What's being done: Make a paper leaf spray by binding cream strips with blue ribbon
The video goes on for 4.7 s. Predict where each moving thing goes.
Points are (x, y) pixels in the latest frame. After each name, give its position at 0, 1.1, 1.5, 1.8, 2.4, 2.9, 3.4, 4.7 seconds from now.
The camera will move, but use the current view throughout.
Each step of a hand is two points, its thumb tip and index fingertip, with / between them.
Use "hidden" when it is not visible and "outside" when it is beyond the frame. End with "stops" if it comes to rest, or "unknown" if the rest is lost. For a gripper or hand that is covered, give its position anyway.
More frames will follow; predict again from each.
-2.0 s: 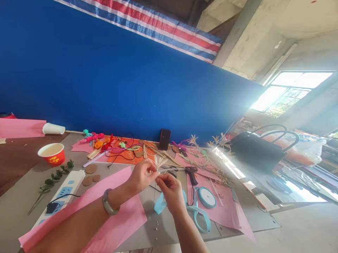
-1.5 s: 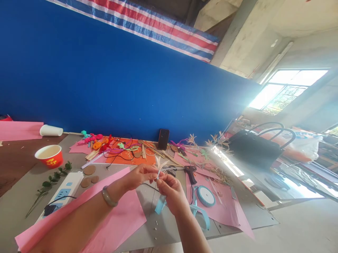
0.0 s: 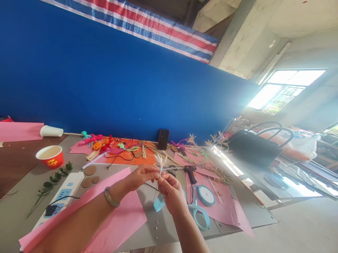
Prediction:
light blue ribbon strand: (159, 203) (162, 204) (162, 204) (163, 205) (161, 207) (162, 206) (162, 204) (166, 204)
left hand: (160, 175)/(162, 179) (158, 174)/(156, 178) (159, 177)/(155, 176) (162, 179)/(155, 177) (159, 176)/(155, 176) (157, 175)/(155, 175) (160, 173)/(156, 173) (161, 172)/(158, 174)

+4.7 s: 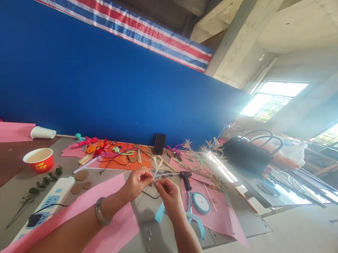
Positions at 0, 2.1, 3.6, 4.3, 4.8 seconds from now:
light blue ribbon strand: (160, 213) (160, 204) (152, 195) stops
left hand: (155, 179)/(152, 180) (155, 176)/(150, 179) (153, 173)/(150, 174) (154, 175)/(151, 177) (155, 177)/(152, 177)
right hand: (156, 181)/(157, 189) (198, 172)/(200, 173) (154, 180)/(154, 182) (151, 180)/(152, 184) (151, 180)/(151, 182)

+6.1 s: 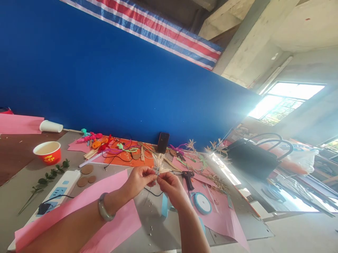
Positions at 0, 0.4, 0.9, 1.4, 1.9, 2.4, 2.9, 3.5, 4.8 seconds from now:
cream paper leaf spray: (158, 163) (160, 164) (162, 166) (165, 165) (163, 164) (162, 162) (163, 164) (169, 160) (174, 165)
light blue ribbon strand: (165, 204) (164, 204) (163, 204) (165, 203) (162, 204) (157, 204) (155, 200) (160, 198) (159, 202)
left hand: (159, 176)/(155, 177) (160, 176)/(156, 175) (161, 177)/(156, 173) (160, 180)/(156, 173) (158, 176)/(152, 172) (153, 176)/(151, 173) (151, 175)/(151, 177) (158, 172)/(156, 178) (160, 175)/(156, 180)
right hand: (158, 177)/(159, 179) (159, 176)/(160, 178) (159, 177)/(160, 181) (159, 177)/(160, 179) (158, 175)/(160, 179) (158, 173)/(156, 175) (155, 172)/(154, 175) (162, 171)/(160, 175) (162, 176)/(162, 182)

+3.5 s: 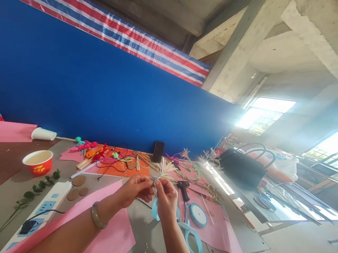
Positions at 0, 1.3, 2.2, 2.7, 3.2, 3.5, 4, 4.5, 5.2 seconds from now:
cream paper leaf spray: (164, 169) (169, 174) (167, 173) (166, 173) (167, 176) (168, 176) (164, 178) (157, 175) (151, 172)
light blue ribbon strand: (155, 209) (155, 213) (156, 212) (158, 215) (158, 215) (157, 214) (159, 220) stops
left hand: (153, 182)/(152, 188) (155, 184)/(152, 190) (156, 187)/(151, 196) (157, 189)/(152, 194) (157, 189)/(152, 194) (155, 188)/(151, 192) (154, 190)/(155, 197) (155, 187)/(153, 192) (151, 185)/(146, 187)
right hand: (158, 180)/(156, 185) (158, 185)/(157, 192) (158, 187)/(160, 190) (158, 186)/(161, 191) (158, 187)/(161, 193) (157, 188)/(161, 195) (153, 192)/(156, 197) (150, 189)/(152, 195) (150, 190)/(151, 193)

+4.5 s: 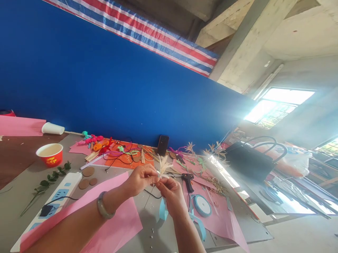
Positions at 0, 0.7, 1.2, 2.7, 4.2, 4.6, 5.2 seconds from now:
cream paper leaf spray: (163, 167) (157, 164) (155, 165) (160, 163) (154, 162) (153, 161) (156, 160)
left hand: (161, 178)/(159, 183) (158, 176)/(152, 179) (158, 177)/(152, 178) (159, 176)/(162, 179) (155, 172)/(150, 174) (156, 170)/(150, 172) (159, 174)/(157, 180)
right hand: (156, 180)/(158, 186) (156, 182)/(157, 185) (155, 182)/(157, 186) (159, 181)/(161, 184) (154, 177)/(154, 180) (155, 176)/(154, 180) (156, 176)/(158, 181)

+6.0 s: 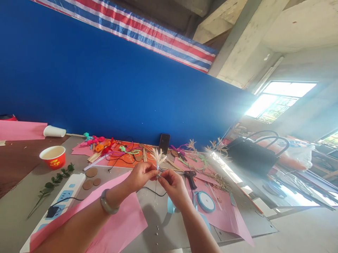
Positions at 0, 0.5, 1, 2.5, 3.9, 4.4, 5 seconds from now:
light blue ribbon strand: (171, 205) (171, 202) (169, 200) (166, 199) (167, 201) stops

